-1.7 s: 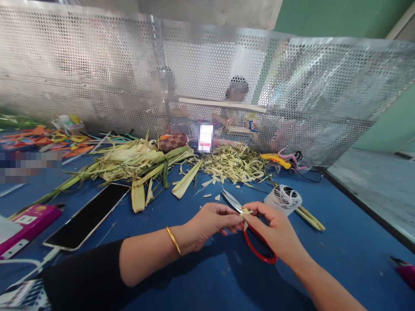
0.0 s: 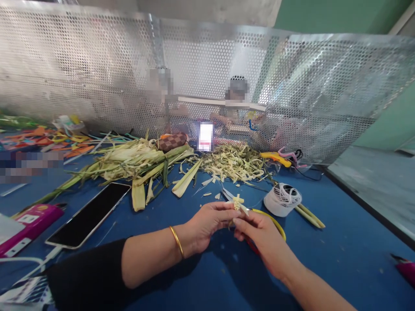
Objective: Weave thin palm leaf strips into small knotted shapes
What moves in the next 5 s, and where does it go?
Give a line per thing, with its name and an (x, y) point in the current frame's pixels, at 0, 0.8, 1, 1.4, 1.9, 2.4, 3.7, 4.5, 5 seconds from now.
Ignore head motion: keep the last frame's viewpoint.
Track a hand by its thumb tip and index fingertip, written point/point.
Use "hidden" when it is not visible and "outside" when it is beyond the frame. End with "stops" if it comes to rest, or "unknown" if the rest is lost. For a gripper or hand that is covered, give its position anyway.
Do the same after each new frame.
small knotted leaf shape: (237, 206) (236, 207) (235, 206) (236, 207) (236, 207) (235, 205) (235, 202) (227, 198) (239, 216)
left hand: (245, 214)/(242, 214) (244, 212)/(238, 214) (243, 212)/(236, 211) (242, 207)/(239, 216) (243, 212)/(240, 215) (244, 213)/(240, 215) (241, 214)/(235, 212) (238, 204)/(231, 212) (246, 227)/(238, 231)
right hand: (231, 220)/(230, 222) (235, 223)/(239, 236) (234, 222)/(235, 234) (233, 222)/(235, 233) (232, 220)/(237, 238) (232, 218)/(234, 231) (233, 216)/(235, 225) (235, 218)/(235, 218) (243, 209)/(240, 203)

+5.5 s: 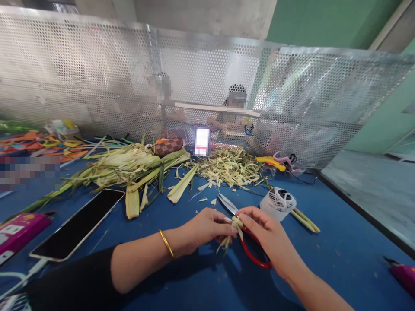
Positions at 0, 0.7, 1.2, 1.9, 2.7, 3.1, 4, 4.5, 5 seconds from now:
red and yellow handled scissors: (244, 230) (244, 230) (244, 222) (244, 215) (224, 234) (236, 228) (214, 210) (226, 214) (229, 202)
left hand: (242, 230)/(238, 237) (205, 180)/(202, 193) (209, 184)/(207, 198) (174, 158)/(185, 170) (217, 197)/(219, 206) outside/(247, 284) (175, 184)/(181, 178) (176, 178)/(179, 175) (180, 167)/(185, 170)
right hand: (238, 215)/(236, 219) (235, 223)/(234, 229) (272, 248)/(256, 225) (252, 235)/(250, 226) (231, 240)/(232, 237) (246, 239)/(244, 237) (221, 216)/(222, 216) (232, 218)/(238, 219) (234, 210)/(241, 212)

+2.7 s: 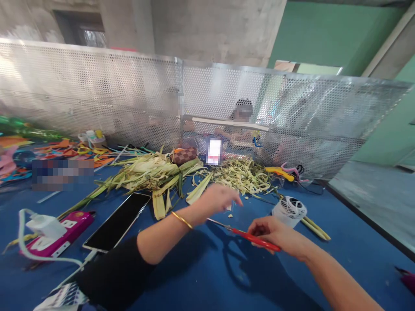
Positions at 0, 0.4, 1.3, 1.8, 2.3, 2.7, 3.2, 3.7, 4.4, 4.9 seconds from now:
red and yellow handled scissors: (245, 234) (256, 229) (236, 213) (248, 215) (251, 205) (251, 202) (254, 224) (267, 241) (267, 241) (256, 228)
broad pale green husk leaf: (199, 189) (199, 189) (199, 189) (199, 189) (199, 189) (199, 189) (201, 187) (224, 185) (224, 218) (200, 210)
left hand: (242, 200)/(242, 209) (265, 301)/(273, 269) (219, 187)/(222, 183) (216, 183)/(217, 180) (214, 174)/(216, 177) (203, 171)/(205, 175) (196, 191)/(196, 192) (215, 188)/(214, 191) (230, 201)/(227, 203) (211, 194)/(210, 196)
right hand: (251, 240)/(251, 239) (264, 240)/(262, 239) (239, 220)/(239, 220) (251, 221)/(255, 223) (253, 214)/(258, 217) (248, 208)/(254, 212) (266, 238)/(263, 232) (241, 208)/(245, 205) (222, 221)/(225, 224) (270, 239)/(260, 222)

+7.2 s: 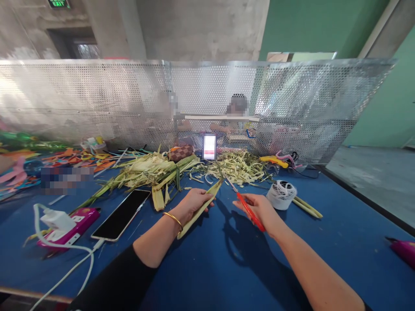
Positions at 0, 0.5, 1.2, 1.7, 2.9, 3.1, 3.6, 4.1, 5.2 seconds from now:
red and yellow handled scissors: (242, 200) (239, 203) (239, 203) (238, 205) (209, 190) (218, 191) (233, 197) (245, 211) (245, 211)
broad pale green husk leaf: (201, 208) (198, 207) (201, 206) (196, 206) (164, 180) (170, 182) (214, 199) (227, 195) (227, 195)
left hand: (214, 195)/(215, 201) (210, 195)/(209, 197) (210, 197)/(210, 200) (209, 193)/(208, 196) (165, 166)/(167, 163) (170, 169)/(173, 167) (211, 182)/(213, 179) (231, 198)/(229, 196) (223, 184)/(230, 191)
right hand: (233, 203)/(234, 205) (234, 208)/(235, 200) (233, 206)/(235, 208) (234, 203)/(237, 202) (211, 189)/(216, 193) (220, 192)/(224, 196) (240, 194)/(237, 193) (227, 199)/(228, 201) (233, 194)/(231, 198)

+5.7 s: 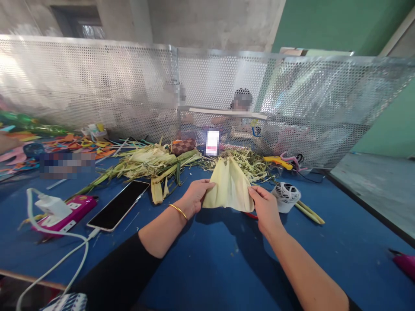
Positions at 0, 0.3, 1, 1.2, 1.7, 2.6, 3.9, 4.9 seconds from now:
broad pale green husk leaf: (228, 186) (246, 185) (228, 195) (232, 192) (243, 187) (235, 184) (243, 198) (234, 192)
narrow tapered husk piece: hidden (194, 172) (183, 177) stops
thin pale husk strip: hidden (237, 184) (210, 203) (209, 197) (202, 172) (194, 186) stops
left hand: (219, 183)/(217, 183) (196, 173)/(197, 170) (223, 189)/(220, 193) (222, 188)/(222, 193) (205, 178)/(201, 173) (230, 191)/(227, 190) (248, 201)/(240, 198) (236, 178)/(230, 172)
right hand: (247, 188)/(243, 190) (252, 185)/(249, 187) (235, 195)/(234, 203) (242, 192)/(240, 197) (249, 186)/(246, 188) (245, 186)/(243, 191) (253, 185)/(249, 184) (230, 199)/(230, 194)

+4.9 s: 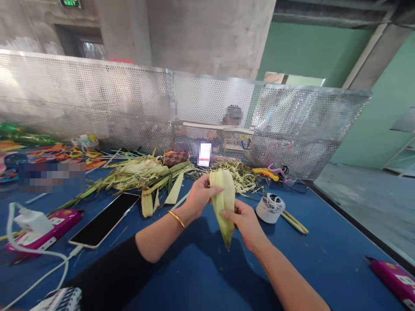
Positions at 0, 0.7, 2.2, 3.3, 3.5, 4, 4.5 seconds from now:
broad pale green husk leaf: (223, 204) (224, 191) (200, 195) (192, 191) stops
left hand: (225, 190)/(220, 184) (220, 187)/(219, 184) (207, 177)/(207, 174) (206, 183)/(206, 179) (208, 185)/(208, 182) stops
right hand: (220, 211)/(220, 206) (230, 201)/(231, 208) (240, 216)/(236, 206) (228, 211)/(226, 202) (227, 210)/(224, 201) (226, 210)/(224, 200) (225, 210)/(224, 206)

